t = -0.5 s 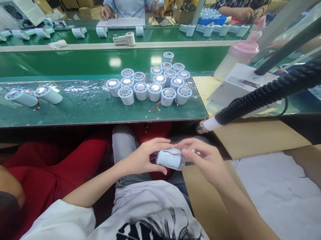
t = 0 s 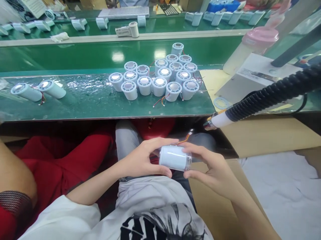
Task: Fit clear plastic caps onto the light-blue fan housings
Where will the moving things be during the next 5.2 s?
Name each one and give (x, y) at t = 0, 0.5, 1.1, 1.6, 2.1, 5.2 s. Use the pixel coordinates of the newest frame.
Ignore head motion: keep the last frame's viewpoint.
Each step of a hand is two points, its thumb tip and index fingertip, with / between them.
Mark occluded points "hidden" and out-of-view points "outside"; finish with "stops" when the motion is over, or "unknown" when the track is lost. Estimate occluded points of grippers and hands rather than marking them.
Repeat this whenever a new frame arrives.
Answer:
light-blue fan housing: (173, 158) (175, 159) (176, 162) (177, 164) (175, 159) (177, 43)
light-blue fan housing: (173, 91) (173, 91) (173, 91) (173, 91) (173, 91) (162, 131)
clear plastic cap: (180, 159) (182, 161) (183, 163) (185, 166) (183, 160) (177, 45)
left hand: (174, 178)/(179, 141) (169, 181)/(181, 143) (170, 182)/(184, 145) (169, 185)/(185, 148) (171, 179)/(181, 145) (167, 113)/(169, 128)
right hand: (182, 171)/(181, 151) (188, 167)/(184, 150) (191, 152)/(184, 153) (190, 145)/(180, 161) (191, 143)/(179, 171) (236, 175)/(228, 159)

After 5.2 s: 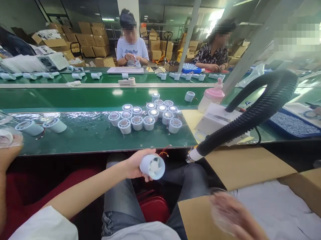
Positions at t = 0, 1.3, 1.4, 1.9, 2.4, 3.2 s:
light-blue fan housing: (152, 166) (163, 186) (163, 188) (163, 191) (164, 192) (164, 197)
clear plastic cap: (224, 210) (168, 188) (168, 189) (167, 192) (168, 193) (170, 197)
left hand: (156, 149)/(159, 162) (165, 204)/(167, 171) (165, 208)/(167, 172) (161, 218)/(170, 177) (161, 220)/(170, 177) (159, 223)/(171, 180)
right hand: (222, 212)/(212, 194) (174, 204)/(171, 183) (174, 207)/(173, 188) (175, 203)/(172, 182) (176, 190)/(174, 183) (176, 178)/(174, 193)

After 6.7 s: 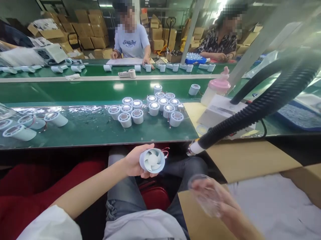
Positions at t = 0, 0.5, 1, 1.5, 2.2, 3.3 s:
light-blue fan housing: (152, 161) (156, 182) (159, 179) (164, 181) (166, 180) (164, 184)
clear plastic cap: hidden (173, 175) (175, 177) (171, 183) (173, 182) (171, 186)
left hand: (155, 142)/(162, 161) (165, 177)/(166, 182) (165, 182)/(167, 173) (167, 202)/(174, 172) (164, 199)/(172, 165) (160, 206)/(171, 168)

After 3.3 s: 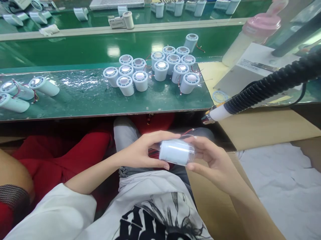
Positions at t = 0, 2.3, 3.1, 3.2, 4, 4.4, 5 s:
light-blue fan housing: (175, 152) (166, 140) (162, 146) (163, 144) (171, 146) (172, 152) (173, 155)
clear plastic cap: hidden outside (179, 149) (180, 147) (177, 147) (180, 153) (180, 156)
left hand: (169, 172)/(182, 136) (169, 124)/(174, 136) (169, 149)/(169, 141) (170, 152)/(168, 137) (171, 156)/(174, 134) (171, 173)/(179, 137) (169, 175)/(180, 139)
right hand: (186, 162)/(186, 142) outside (170, 155)/(171, 158) (170, 151)/(173, 154) (181, 160)/(177, 146) (183, 166)/(181, 144) (184, 164)/(183, 146)

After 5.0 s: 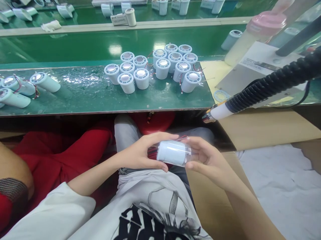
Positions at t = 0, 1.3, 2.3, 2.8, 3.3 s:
light-blue fan housing: (172, 153) (174, 156) (175, 155) (179, 160) (179, 155)
clear plastic cap: (180, 154) (182, 158) (180, 157) (183, 162) (183, 156)
right hand: (183, 162)/(183, 144) (186, 138)/(180, 170) (183, 164)/(180, 143) (185, 174)/(191, 147) (203, 161)/(186, 139)

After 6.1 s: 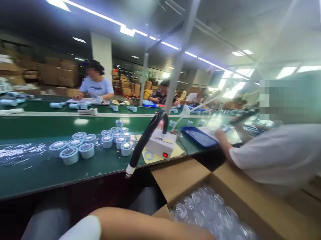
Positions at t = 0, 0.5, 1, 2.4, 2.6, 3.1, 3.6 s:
clear plastic liner bag: (211, 215) outside outside outside outside outside outside

